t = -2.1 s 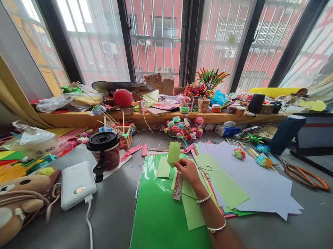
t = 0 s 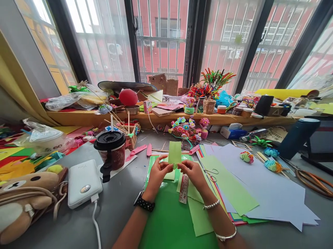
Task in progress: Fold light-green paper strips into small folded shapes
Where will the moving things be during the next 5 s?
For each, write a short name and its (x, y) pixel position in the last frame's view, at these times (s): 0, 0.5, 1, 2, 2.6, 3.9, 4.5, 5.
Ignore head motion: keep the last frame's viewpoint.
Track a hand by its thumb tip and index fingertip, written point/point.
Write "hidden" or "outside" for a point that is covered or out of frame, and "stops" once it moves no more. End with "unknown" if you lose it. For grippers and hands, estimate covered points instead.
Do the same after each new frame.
small light-green folded paper: (175, 153) (174, 154) (172, 156) (178, 160) (175, 173) (173, 175) (172, 177) (174, 180)
right hand: (179, 164)/(178, 168) (178, 165)/(180, 169) (177, 166)/(178, 171) (181, 162)/(182, 167) (180, 163)/(179, 161) (179, 167)/(172, 161) (178, 168)/(171, 162) (179, 165)/(177, 167)

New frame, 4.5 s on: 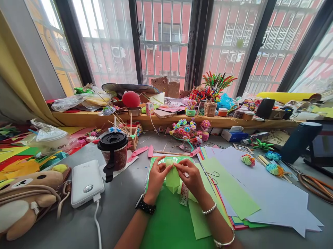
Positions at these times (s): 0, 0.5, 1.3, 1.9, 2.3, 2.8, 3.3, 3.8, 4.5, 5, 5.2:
small light-green folded paper: (173, 178) (175, 182) (175, 183) (173, 183) (174, 185) (174, 187) (180, 158) (175, 158) (171, 158) (172, 158) (176, 158)
left hand: (173, 166)/(167, 157) (176, 169)/(171, 158) (178, 171)/(172, 160) (177, 169)/(170, 160) (178, 171)/(172, 160) (180, 174)/(174, 161) (159, 159)/(159, 158) (176, 168)/(177, 166) (172, 166)/(167, 159) (173, 167)/(165, 156) (174, 167)/(165, 156)
right hand: (179, 170)/(172, 164) (180, 167)/(178, 169) (180, 166)/(180, 170) (179, 167)/(181, 174) (179, 167)/(181, 173) (178, 169)/(180, 173) (188, 160)/(189, 163) (179, 165)/(180, 165) (178, 167)/(178, 171) (180, 171)/(175, 170) (179, 171)/(175, 170)

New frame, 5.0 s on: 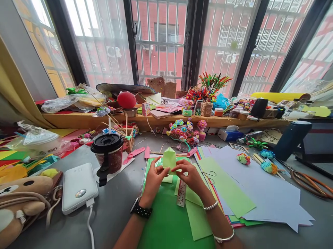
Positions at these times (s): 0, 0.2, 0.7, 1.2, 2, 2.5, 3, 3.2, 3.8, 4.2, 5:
right hand: (177, 172)/(172, 171) (176, 172)/(172, 171) (176, 169)/(175, 170) (176, 168)/(176, 170) (176, 167)/(177, 170) (174, 169)/(175, 173) (172, 173)/(172, 177) (171, 174)/(172, 178) (175, 169)/(176, 171) (176, 166)/(176, 170) (174, 169)/(175, 174)

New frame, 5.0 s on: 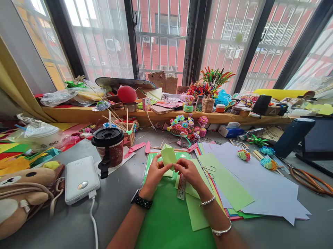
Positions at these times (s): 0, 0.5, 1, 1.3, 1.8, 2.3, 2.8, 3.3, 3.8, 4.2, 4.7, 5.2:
small light-green folded paper: (169, 156) (167, 155) (170, 157) (177, 165) (181, 161) (175, 159) (175, 162) (172, 166) (173, 166) (173, 166) (173, 169) (172, 169)
left hand: (173, 163)/(165, 154) (171, 162)/(166, 155) (175, 165)/(169, 156) (179, 175)/(180, 167) (169, 160)/(167, 155) (166, 157)/(165, 155) (169, 161)/(169, 159) (167, 163)/(169, 159) (169, 163)/(171, 161) (170, 163)/(171, 162) (171, 165)/(172, 164) (170, 164)/(171, 165)
right hand: (174, 164)/(175, 169) (173, 166)/(172, 170) (180, 160)/(178, 163) (185, 154)/(183, 152) (190, 153)/(189, 153) (186, 155)/(187, 154) (182, 159)/(181, 158) (180, 162)/(179, 161) (180, 162)/(177, 161) (178, 163)/(176, 162) (177, 163)/(176, 164) (176, 164)/(176, 165)

